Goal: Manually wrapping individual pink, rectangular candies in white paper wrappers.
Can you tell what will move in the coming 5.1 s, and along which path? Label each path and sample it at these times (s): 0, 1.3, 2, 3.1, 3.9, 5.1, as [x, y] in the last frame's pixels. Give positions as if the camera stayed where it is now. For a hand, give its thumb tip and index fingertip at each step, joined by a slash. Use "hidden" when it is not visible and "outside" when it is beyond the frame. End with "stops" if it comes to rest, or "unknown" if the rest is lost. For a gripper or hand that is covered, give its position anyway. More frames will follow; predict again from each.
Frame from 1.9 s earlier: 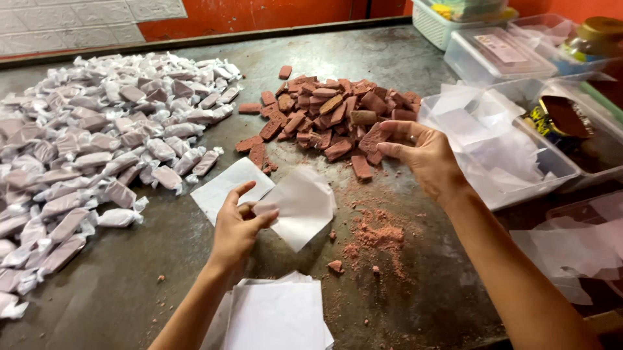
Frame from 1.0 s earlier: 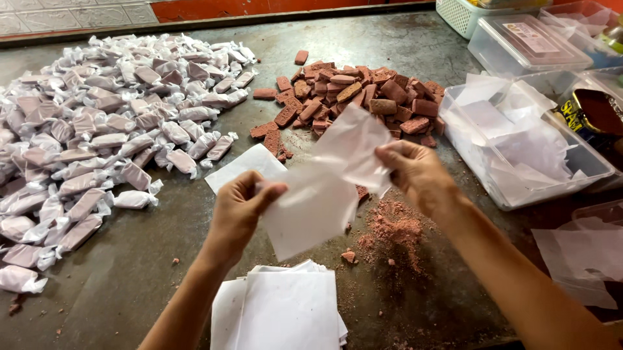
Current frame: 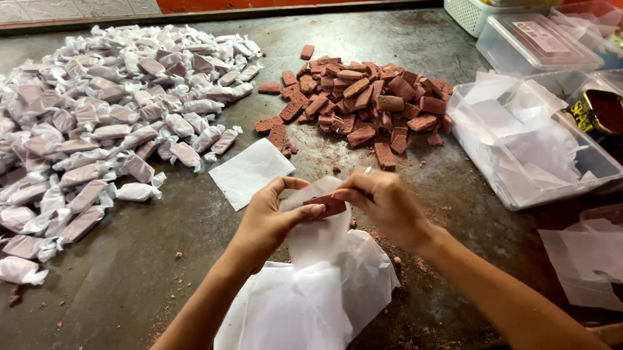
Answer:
white paper wrapper: [317, 224] [332, 211] [332, 209] [337, 199] [342, 190] hidden
pink rectangular candy: [325, 205] [332, 202] [332, 204] [340, 196] [349, 187] hidden
white paper wrapper: [366, 275] [366, 275] [366, 275] [366, 275] [366, 275] [339, 213]
left hand: [319, 205]/[310, 187] [323, 206]/[310, 175] [321, 196]/[312, 178] [332, 203]/[316, 198] [326, 214]/[327, 178] [307, 223]/[310, 220]
right hand: [340, 192]/[338, 194] [343, 208]/[338, 197] [341, 207]/[341, 202] [340, 222]/[343, 147] [361, 181]/[360, 180] [390, 159]/[393, 154]

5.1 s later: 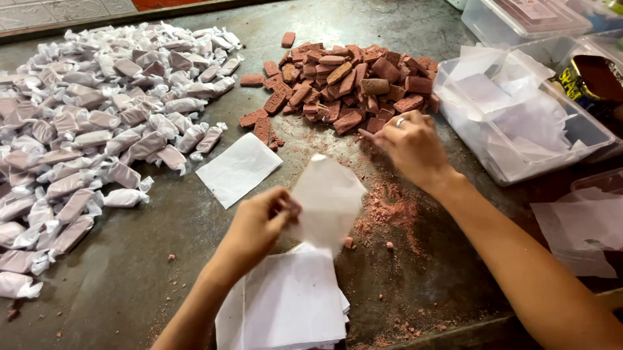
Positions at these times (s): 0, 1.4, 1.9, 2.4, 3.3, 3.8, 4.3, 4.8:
white paper wrapper: [328, 202] [314, 187] [327, 172] [311, 180] [314, 193] [314, 194] [331, 185] [291, 81]
pink rectangular candy: [370, 135] [314, 186] [333, 171] [313, 186] [312, 191] [313, 193] [331, 185] [289, 83]
left hand: [297, 215]/[299, 212] [299, 197]/[282, 162] [292, 198]/[263, 141] [303, 192]/[288, 197] [310, 201]/[294, 170] [316, 205]/[314, 187] [312, 201]/[308, 207] [246, 170]/[236, 141]
right hand: [377, 143]/[380, 138] [352, 169]/[339, 142] [350, 169]/[344, 169] [328, 196]/[336, 179] [335, 197]/[326, 165] [337, 191]/[337, 185] [350, 169]/[348, 168] [357, 157]/[350, 154]

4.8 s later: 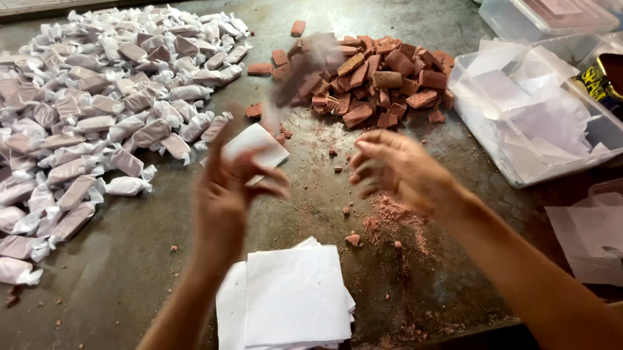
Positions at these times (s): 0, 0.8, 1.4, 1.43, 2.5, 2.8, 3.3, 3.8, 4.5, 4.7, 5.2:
white paper wrapper: [251, 151] [251, 151] [294, 192] [296, 195] [333, 158] [294, 189] [288, 203] [293, 193] [294, 190] [291, 192] [296, 194]
white paper wrapper: hidden hidden [298, 189] [301, 192] [288, 199] [266, 245] stops
left hand: [250, 166]/[240, 135] [225, 176]/[225, 154] [282, 180]/[278, 169] [284, 180]/[281, 167] [275, 185]/[249, 169] [288, 166]/[286, 157] [309, 178]/[301, 171] [317, 180]/[309, 170] [321, 190]/[311, 181] [322, 194]/[306, 182] [321, 196]/[301, 179]
right hand: [364, 154]/[357, 152] [378, 142]/[356, 126] [356, 160]/[358, 154] [351, 155]/[354, 151] [369, 139]/[367, 144] [352, 157]/[348, 161] [343, 176]/[339, 163] [335, 178]/[337, 180] [338, 174]/[339, 180] [337, 172]/[339, 179] [337, 181]/[337, 181]

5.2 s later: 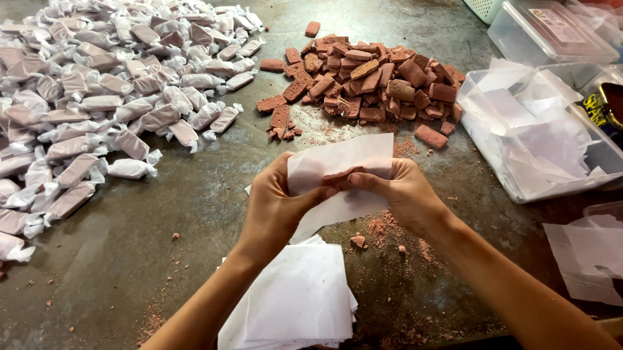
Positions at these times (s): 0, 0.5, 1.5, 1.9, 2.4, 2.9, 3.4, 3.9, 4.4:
white paper wrapper: [341, 179] [358, 156] [346, 178] [346, 182] hidden hidden hidden hidden hidden
pink rectangular candy: [343, 179] [359, 160] [346, 178] [346, 182] hidden hidden hidden hidden hidden
white paper wrapper: [302, 227] [302, 227] [302, 227] [302, 227] [302, 227] [297, 177] [335, 170] [341, 175] [333, 183]
pink rectangular candy: [431, 136] [431, 136] [431, 136] [431, 136] [430, 136] [397, 127] [339, 175] [346, 178] [341, 184]
left hand: [336, 191]/[317, 173] [305, 181]/[291, 121] [337, 191]/[334, 170] [331, 189]/[324, 202] [267, 155]/[248, 133] [278, 165]/[268, 155] [334, 177]/[329, 165] [341, 185]/[330, 184] [330, 183]/[317, 171]
right hand: [350, 179]/[349, 179] [370, 157]/[365, 156] [372, 171]/[367, 168] [374, 169]/[378, 168] [427, 127]/[425, 126] [408, 138]/[412, 127] [358, 179]/[363, 147] [361, 175]/[357, 172] [358, 178]/[358, 183]

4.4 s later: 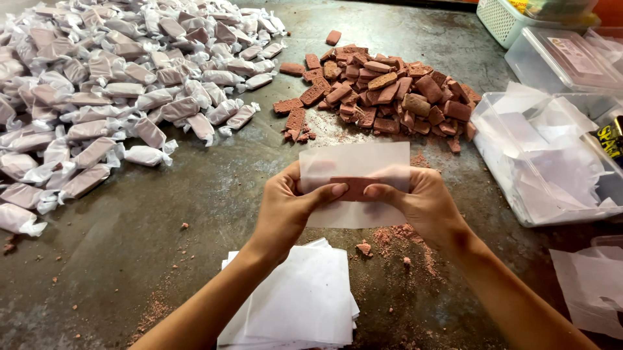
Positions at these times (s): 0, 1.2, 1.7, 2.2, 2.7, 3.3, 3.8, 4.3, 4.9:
white paper wrapper: [354, 185] [358, 183] [374, 187] [376, 184] [373, 175] hidden hidden hidden hidden
pink rectangular candy: [354, 189] [355, 185] [371, 191] [376, 185] [367, 178] hidden hidden hidden hidden
white paper wrapper: hidden hidden hidden hidden hidden [326, 256] [338, 205] [356, 193] [364, 202]
brownish-pink rectangular candy: hidden hidden hidden hidden hidden [418, 104] [356, 205] [355, 195] [362, 202]
left hand: [344, 186]/[331, 174] [353, 196]/[327, 161] [359, 208]/[363, 188] [352, 211]/[360, 177] [334, 190]/[343, 193] [292, 229]/[302, 230] [337, 175]/[333, 177] [350, 190]/[343, 169] [361, 203]/[353, 190]
right hand: [371, 185]/[370, 190] [372, 191]/[373, 143] [378, 195]/[373, 187] [397, 170]/[397, 174] [394, 162]/[388, 166] [416, 120]/[426, 101] [378, 203]/[376, 174] [378, 208]/[370, 185] [374, 205]/[366, 198]

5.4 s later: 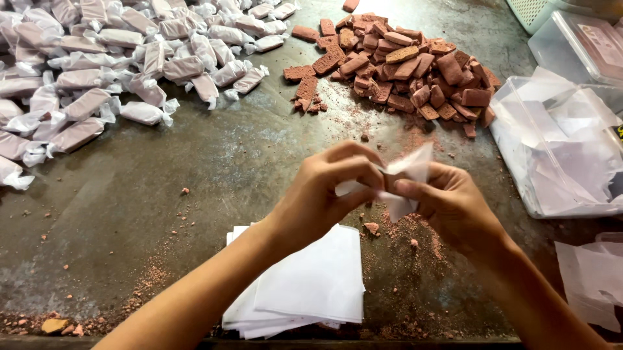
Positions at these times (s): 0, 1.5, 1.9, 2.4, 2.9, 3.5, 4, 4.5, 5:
white paper wrapper: [397, 182] [402, 171] [404, 146] hidden hidden hidden hidden hidden hidden
brownish-pink rectangular candy: [389, 182] [402, 171] [397, 147] hidden hidden hidden hidden hidden hidden
white paper wrapper: hidden hidden hidden [321, 262] [348, 195] [371, 205] [363, 163] [374, 165] [373, 172]
pink rectangular candy: hidden hidden hidden hidden [417, 123] [375, 197] [368, 167] [376, 169] [371, 174]
left hand: [380, 190]/[377, 175] [378, 178]/[381, 192] [339, 147]/[351, 138] [314, 227]/[317, 211] [322, 176]/[320, 175] [364, 205]/[366, 161] [359, 160]/[354, 139] [365, 167]/[359, 136] [365, 166]/[364, 131]
right hand: [409, 184]/[395, 174] [442, 168]/[441, 172] [425, 158]/[418, 159] [428, 111]/[435, 94] [424, 135]/[425, 120] [377, 206]/[383, 142] [388, 175]/[389, 154] [399, 180]/[392, 177] [393, 188]/[383, 176]

